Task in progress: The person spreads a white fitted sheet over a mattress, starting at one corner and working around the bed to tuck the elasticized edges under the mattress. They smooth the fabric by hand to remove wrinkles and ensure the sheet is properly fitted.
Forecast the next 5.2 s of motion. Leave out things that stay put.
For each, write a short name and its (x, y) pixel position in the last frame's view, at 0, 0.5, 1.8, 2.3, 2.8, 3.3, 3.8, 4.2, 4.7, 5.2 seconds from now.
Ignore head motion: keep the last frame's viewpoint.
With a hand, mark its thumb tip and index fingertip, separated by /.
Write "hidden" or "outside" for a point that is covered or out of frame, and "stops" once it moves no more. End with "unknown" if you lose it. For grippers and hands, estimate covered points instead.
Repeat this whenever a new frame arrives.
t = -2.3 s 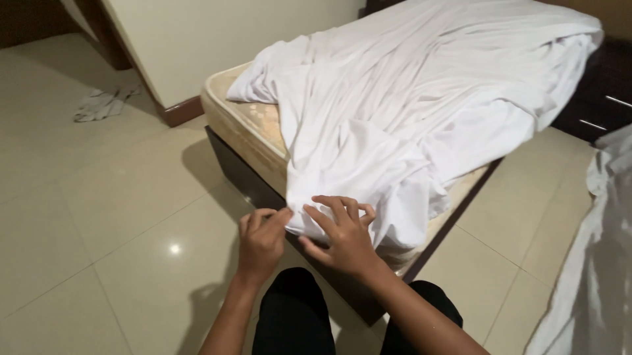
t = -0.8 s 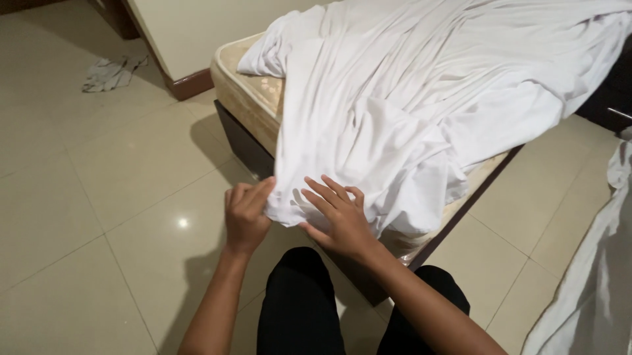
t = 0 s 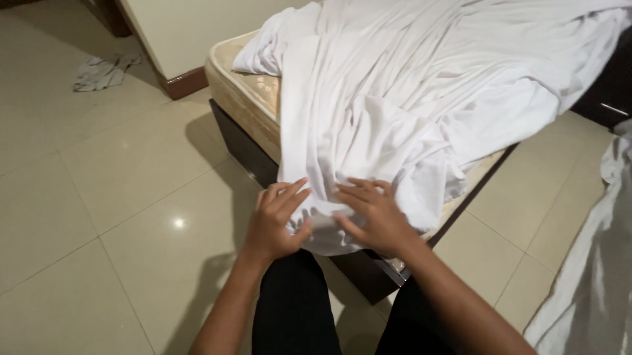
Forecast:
white bed sheet: (410, 84) (435, 80) (433, 85) (442, 77) (434, 77) (418, 78) (412, 79) (413, 75) (425, 68) (426, 72)
left hand: (307, 223)/(309, 192) (453, 207)/(462, 167) (421, 192)/(416, 166) (449, 204)/(458, 168) (442, 173)/(453, 159) (409, 136)/(417, 122) (433, 160)/(433, 138) (439, 171)/(451, 148) (447, 177)/(458, 150) (447, 182)/(473, 160)
right hand: (337, 219)/(332, 194) (464, 191)/(475, 163) (460, 186)/(458, 180) (460, 207)/(458, 200) (454, 204)/(463, 183) (436, 165)/(451, 140) (445, 165)/(447, 150) (476, 185)/(476, 166) (493, 203)/(499, 184) (448, 175)/(450, 163)

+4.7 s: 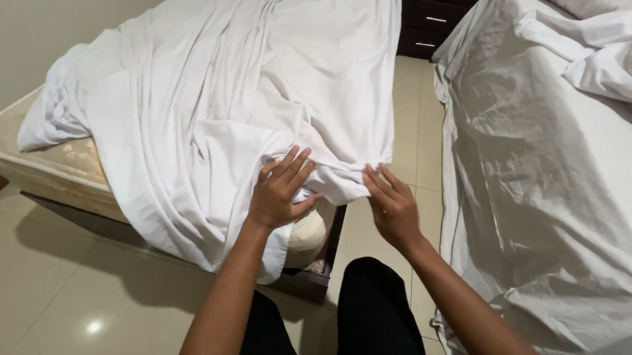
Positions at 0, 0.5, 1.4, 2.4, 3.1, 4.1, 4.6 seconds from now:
white bed sheet: (237, 99) (242, 100) (241, 100) (244, 99) (249, 98) (258, 104) (252, 110)
left hand: (319, 193)/(314, 164) (323, 194)/(331, 168) (312, 185)/(316, 171) (325, 183)/(318, 157) (304, 187)/(311, 167) (308, 228)/(306, 195) (328, 243)/(337, 221)
right hand: (368, 194)/(364, 177) (321, 186)/(316, 174) (341, 177)/(339, 158) (338, 164)/(343, 146) (328, 186)/(337, 160) (319, 218)/(317, 207) (358, 210)/(350, 196)

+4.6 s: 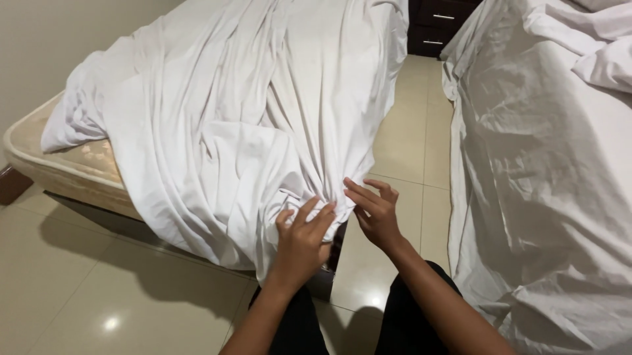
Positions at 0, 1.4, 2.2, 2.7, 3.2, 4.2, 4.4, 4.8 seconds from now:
white bed sheet: (247, 108) (240, 109) (229, 106) (232, 105) (237, 110) (238, 127) (243, 127) (248, 132)
left hand: (324, 238)/(332, 216) (329, 202)/(317, 173) (331, 213)/(329, 181) (334, 217)/(334, 187) (332, 213)/(333, 186) (298, 234)/(296, 205) (297, 234)/(290, 200) (278, 228)/(284, 212)
right hand: (354, 205)/(346, 191) (347, 195)/(343, 166) (376, 199)/(370, 188) (379, 199)/(375, 188) (341, 209)/(338, 197) (328, 239)/(310, 209) (330, 239)/(315, 202) (329, 244)/(305, 214)

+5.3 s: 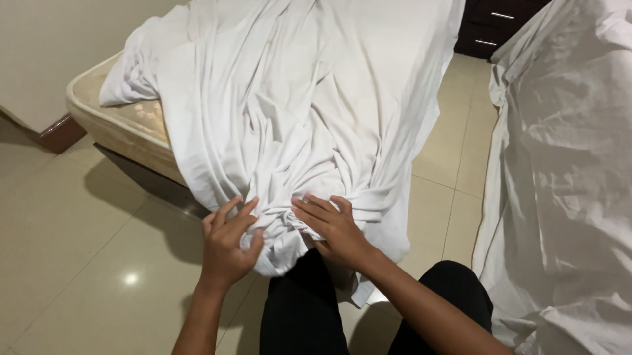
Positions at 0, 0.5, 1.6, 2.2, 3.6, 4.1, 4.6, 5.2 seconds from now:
white bed sheet: (296, 108) (285, 116) (282, 121) (284, 118) (300, 113) (289, 121) (287, 121) (287, 126)
left hand: (254, 229)/(255, 220) (306, 212)/(303, 186) (284, 217)/(279, 205) (317, 203)/(317, 187) (256, 192)/(246, 173) (255, 188)/(250, 178) (247, 191)/(224, 182) (194, 206)/(190, 201)
right hand: (311, 236)/(293, 212) (323, 212)/(325, 177) (302, 232)/(294, 214) (339, 202)/(331, 187) (284, 205)/(282, 166) (279, 211)/(274, 171) (278, 215)/(274, 175) (277, 218)/(275, 174)

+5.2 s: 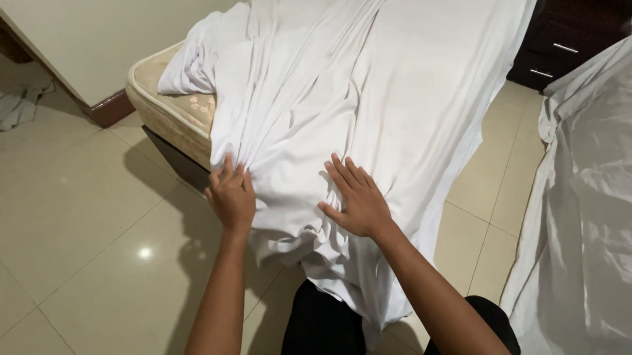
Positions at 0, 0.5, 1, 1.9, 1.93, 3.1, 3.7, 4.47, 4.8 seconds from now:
white bed sheet: (351, 118) (345, 117) (350, 117) (346, 120) (347, 120) (343, 126) (339, 121) (335, 127) (329, 144)
left hand: (247, 174)/(243, 168) (311, 188)/(297, 169) (268, 183)/(261, 166) (320, 216)/(326, 201) (320, 215)/(325, 202) (363, 228)/(371, 214) (371, 241)/(373, 230) (345, 180)/(339, 156) (340, 189)/(335, 165)
right hand: (321, 203)/(329, 162) (318, 203)/(330, 161) (323, 199)/(336, 160) (339, 194)/(342, 175) (339, 194)/(343, 174) (379, 231)/(377, 209) (388, 236)/(386, 227) (356, 168)/(370, 143) (348, 176)/(362, 153)

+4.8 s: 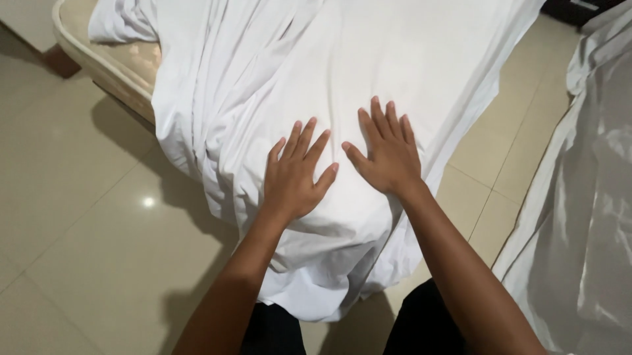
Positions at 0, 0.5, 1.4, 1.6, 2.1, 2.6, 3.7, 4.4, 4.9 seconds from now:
white bed sheet: (321, 89) (312, 104) (290, 66) (290, 66) (290, 66) (290, 66) (297, 49) (293, 41) (281, 48)
left hand: (334, 166)/(327, 132) (335, 184)/(329, 149) (345, 147)/(336, 118) (346, 151)/(337, 123) (345, 152)/(334, 124) (241, 105)/(250, 101) (148, 55)/(162, 19) (151, 44)/(150, 21) (148, 48)/(146, 25)
right hand: (345, 146)/(363, 110) (344, 163)/(362, 125) (348, 129)/(366, 103) (349, 131)/(366, 103) (345, 131)/(363, 106) (298, 120)/(313, 93) (174, 64)/(202, 35) (156, 50)/(200, 22) (153, 41)/(187, 9)

